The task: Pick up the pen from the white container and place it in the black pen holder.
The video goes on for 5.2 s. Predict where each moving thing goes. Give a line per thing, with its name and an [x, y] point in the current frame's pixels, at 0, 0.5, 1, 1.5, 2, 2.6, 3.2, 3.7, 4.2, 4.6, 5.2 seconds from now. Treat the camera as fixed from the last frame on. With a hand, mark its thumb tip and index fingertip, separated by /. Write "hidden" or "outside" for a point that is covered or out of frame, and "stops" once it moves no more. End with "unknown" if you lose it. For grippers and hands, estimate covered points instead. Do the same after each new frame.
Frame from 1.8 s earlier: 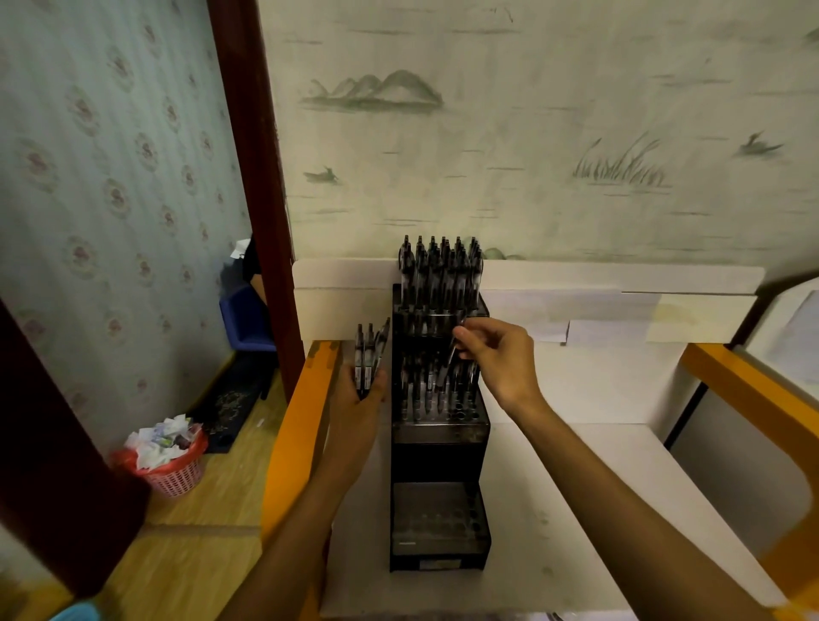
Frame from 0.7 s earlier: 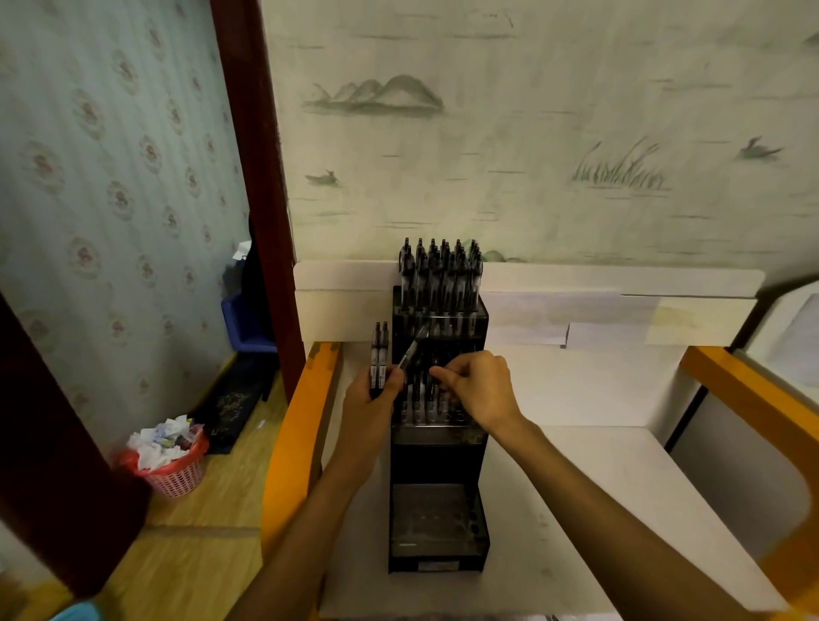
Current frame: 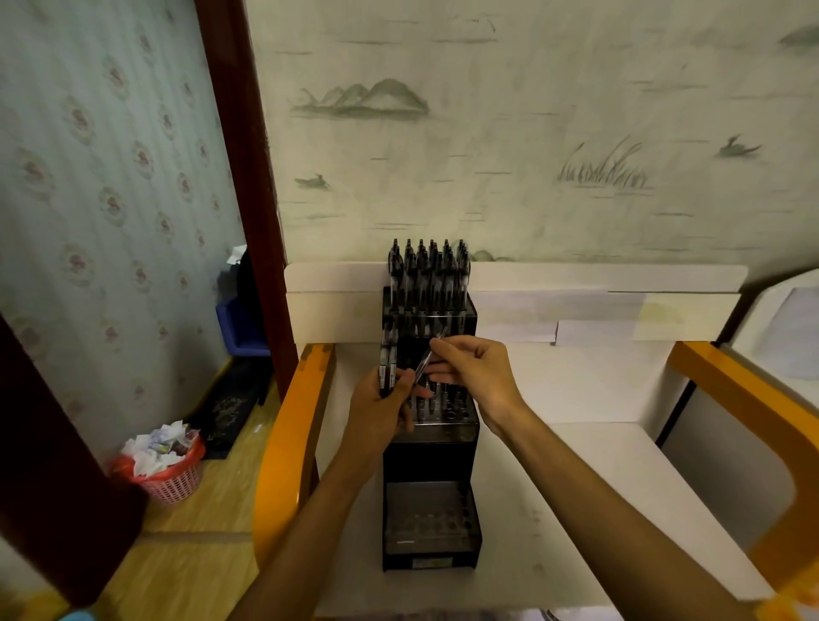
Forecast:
black gel pen: [424, 364] [454, 357] [443, 373] [439, 393] hidden hidden hidden hidden hidden hidden hidden
black gel pen: hidden hidden [387, 347] [410, 355] [425, 359] [460, 357] [457, 374] [453, 392] hidden hidden hidden
bunch of black gel pens: [388, 362] [369, 360] [369, 352] hidden hidden hidden hidden hidden hidden hidden hidden
black gel pen: hidden hidden hidden [386, 355] [395, 354] [386, 364] [387, 370] [407, 371] [430, 372] [465, 364] [466, 370]
left hand: [408, 370]/[413, 371] [380, 366]/[382, 381] [376, 365]/[393, 369] [393, 372]/[405, 380] [405, 366]/[420, 374] [388, 374]/[396, 384] [387, 380]/[394, 393] [407, 382]/[411, 395] [431, 379]/[435, 381] [431, 392]/[427, 385] [417, 390]/[410, 386]
right hand: [435, 340]/[429, 343] [460, 330]/[456, 329] [443, 344]/[441, 341] [438, 367]/[444, 385] [439, 346]/[430, 341] [467, 331]/[462, 334] [454, 345]/[456, 358] [446, 368]/[458, 392] [453, 349]/[447, 359] [473, 335]/[466, 341] [470, 339]/[467, 347]

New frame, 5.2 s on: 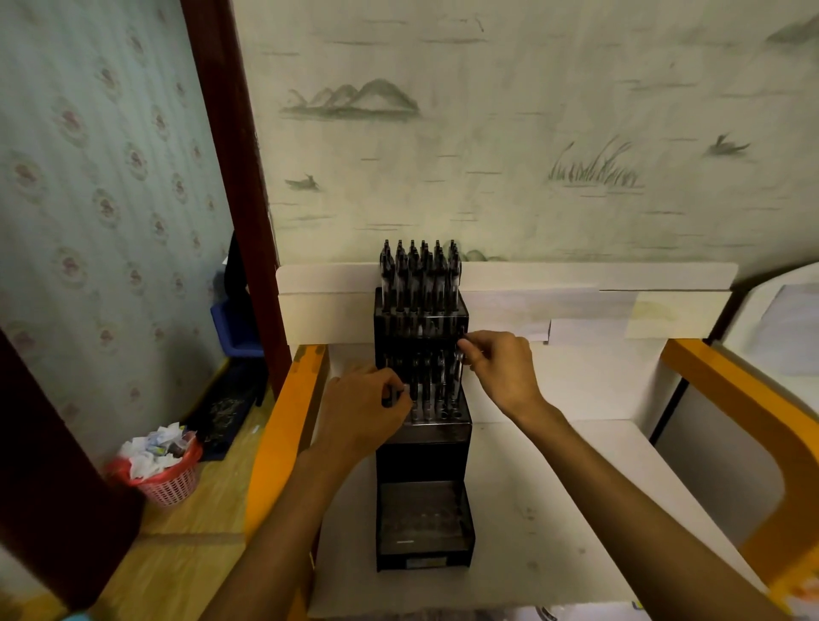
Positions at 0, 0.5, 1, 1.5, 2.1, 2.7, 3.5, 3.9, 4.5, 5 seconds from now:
left hand: [409, 390]/[402, 387] [405, 397]/[400, 395] [420, 408]/[417, 403] [608, 465]/[605, 442] outside outside outside outside outside outside
right hand: [461, 339]/[458, 348] [456, 351]/[460, 366] [471, 397]/[472, 389] [649, 475]/[644, 452] outside outside outside outside outside outside

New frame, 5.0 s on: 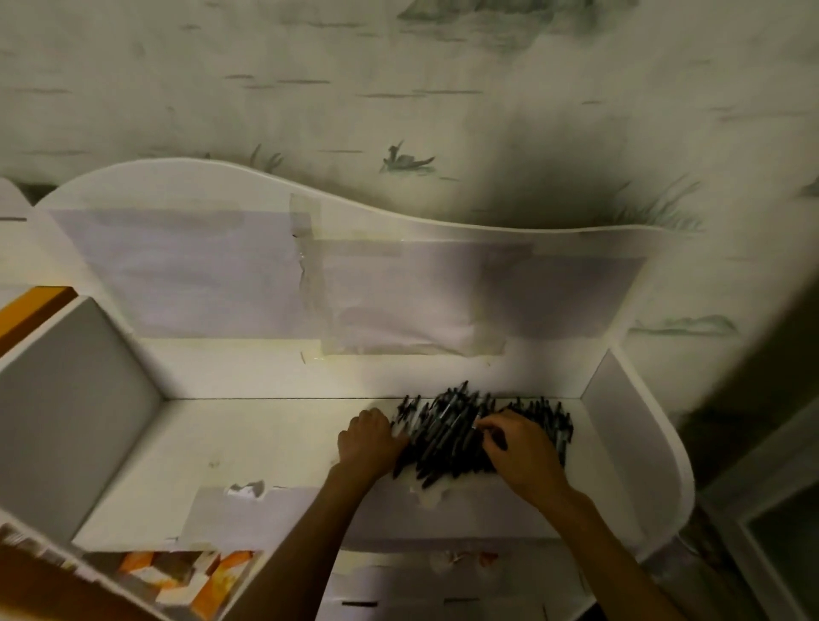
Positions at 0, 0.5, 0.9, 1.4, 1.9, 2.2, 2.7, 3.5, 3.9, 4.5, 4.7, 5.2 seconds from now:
bunch of black gel pens: [401, 417] [383, 407] [402, 407] [390, 411] [401, 404] [396, 401] [414, 415] [348, 403] [346, 403] [249, 391] [154, 397] outside
left hand: [410, 430]/[379, 422] [374, 427]/[369, 421] [416, 427]/[396, 431] [393, 425]/[376, 432] [406, 427]/[390, 424] [388, 420]/[379, 418] [407, 432]/[396, 430] [363, 408]/[361, 422] [363, 405]/[363, 423] [269, 389]/[258, 426] [170, 414]/[163, 437] outside
right hand: [486, 432]/[478, 424] [487, 431]/[478, 426] [499, 424]/[491, 418] [506, 427]/[497, 419] [502, 431]/[493, 424] [504, 432]/[494, 424] [502, 432]/[492, 424] [457, 404]/[451, 396] [460, 405]/[452, 397] [331, 383]/[323, 375] [240, 384]/[233, 377] outside

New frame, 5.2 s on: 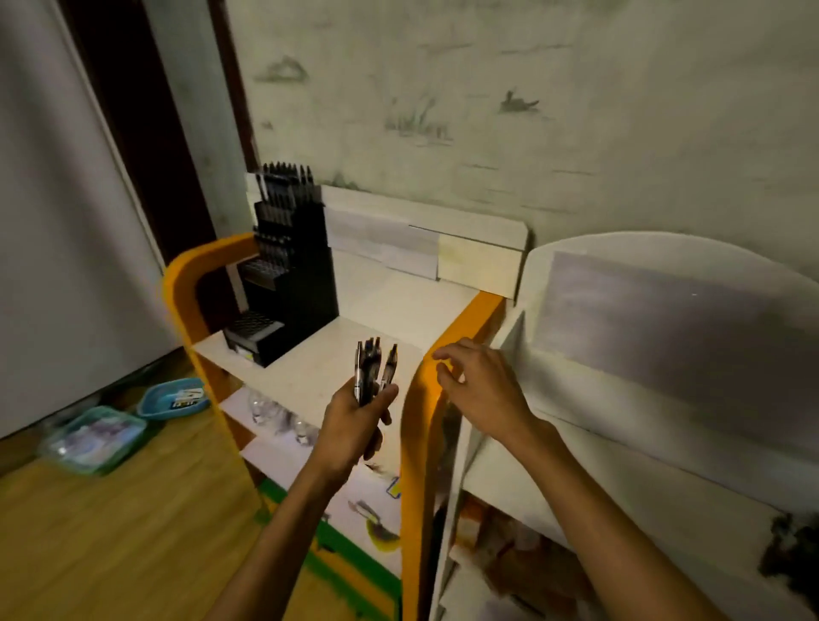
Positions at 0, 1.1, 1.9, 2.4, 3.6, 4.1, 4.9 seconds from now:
bunch of black gel pens: [371, 371] [166, 263] [216, 228] [224, 230] stops
black gel pen: hidden [193, 266] [232, 229] [238, 232] [248, 247] hidden hidden
left hand: [392, 386]/[385, 405] [186, 276]/[184, 285] [218, 235]/[227, 238] [233, 239]/[228, 231] [232, 231]/[234, 237] [227, 229]/[236, 235] [231, 233]/[230, 239]
right hand: [439, 365]/[431, 357] [237, 279]/[236, 274] [241, 240]/[244, 236] [241, 225]/[244, 227] [248, 237]/[252, 246] [239, 222]/[239, 227] [249, 220]/[253, 228]

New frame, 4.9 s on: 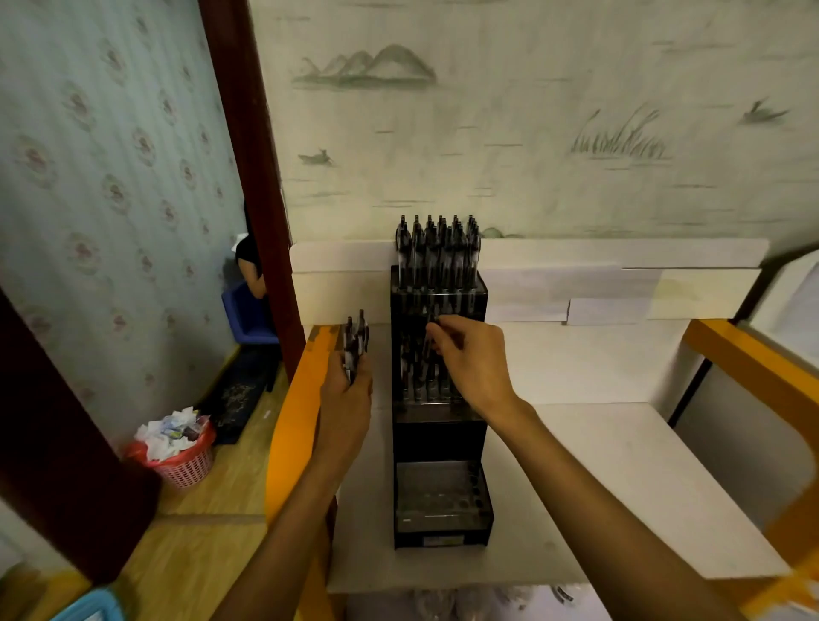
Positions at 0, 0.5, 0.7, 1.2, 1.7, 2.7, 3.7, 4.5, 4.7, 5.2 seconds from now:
bunch of black gel pens: [353, 347] [364, 348] [361, 348] [372, 350] [372, 352] [369, 348] hidden hidden hidden hidden
black gel pen: [426, 346] [423, 359] [418, 378] hidden hidden hidden hidden hidden hidden hidden
black gel pen: hidden [379, 334] [381, 328] [411, 338] [442, 336] [436, 375] hidden hidden hidden hidden
black gel pen: hidden hidden hidden hidden hidden [392, 327] [449, 334] [450, 358] [447, 376] hidden
black gel pen: hidden hidden hidden hidden hidden hidden [370, 347] [382, 345] [393, 345] [413, 344]
left hand: [365, 356]/[367, 367] [370, 356]/[381, 358] [372, 351]/[383, 361] [398, 356]/[400, 358] [387, 353]/[397, 357] [381, 347]/[396, 359] [377, 346]/[386, 366] [390, 349]/[400, 362] [398, 354]/[403, 370] [412, 359]/[420, 360]
right hand: [432, 325]/[430, 336] [422, 332]/[422, 347] [417, 350]/[419, 366] [426, 332]/[420, 345] [458, 315]/[449, 325] [433, 358]/[440, 374] [458, 306]/[454, 317] [448, 334]/[459, 351] [444, 353]/[456, 372] [434, 327]/[432, 336]

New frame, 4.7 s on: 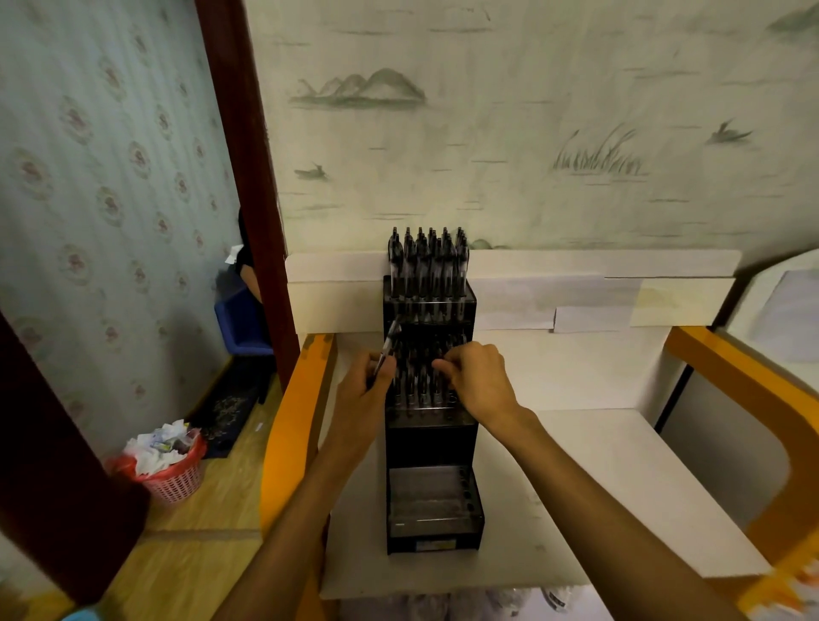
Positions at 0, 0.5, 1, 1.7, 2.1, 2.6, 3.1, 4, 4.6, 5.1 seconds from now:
black gel pen: [385, 351] [405, 349] [449, 352] [455, 357] [452, 381] hidden hidden hidden hidden hidden
left hand: [390, 359]/[395, 374] [404, 364]/[412, 366] [410, 375]/[401, 367] [407, 381]/[398, 372] [411, 386]/[403, 377] [499, 403]/[495, 386] [757, 469]/[746, 439] outside outside outside
right hand: [435, 359]/[447, 378] [424, 333]/[423, 341] [465, 318]/[462, 323] [458, 326]/[460, 325] [453, 359]/[459, 366] [529, 388]/[528, 378] [801, 483]/[786, 466] outside outside outside

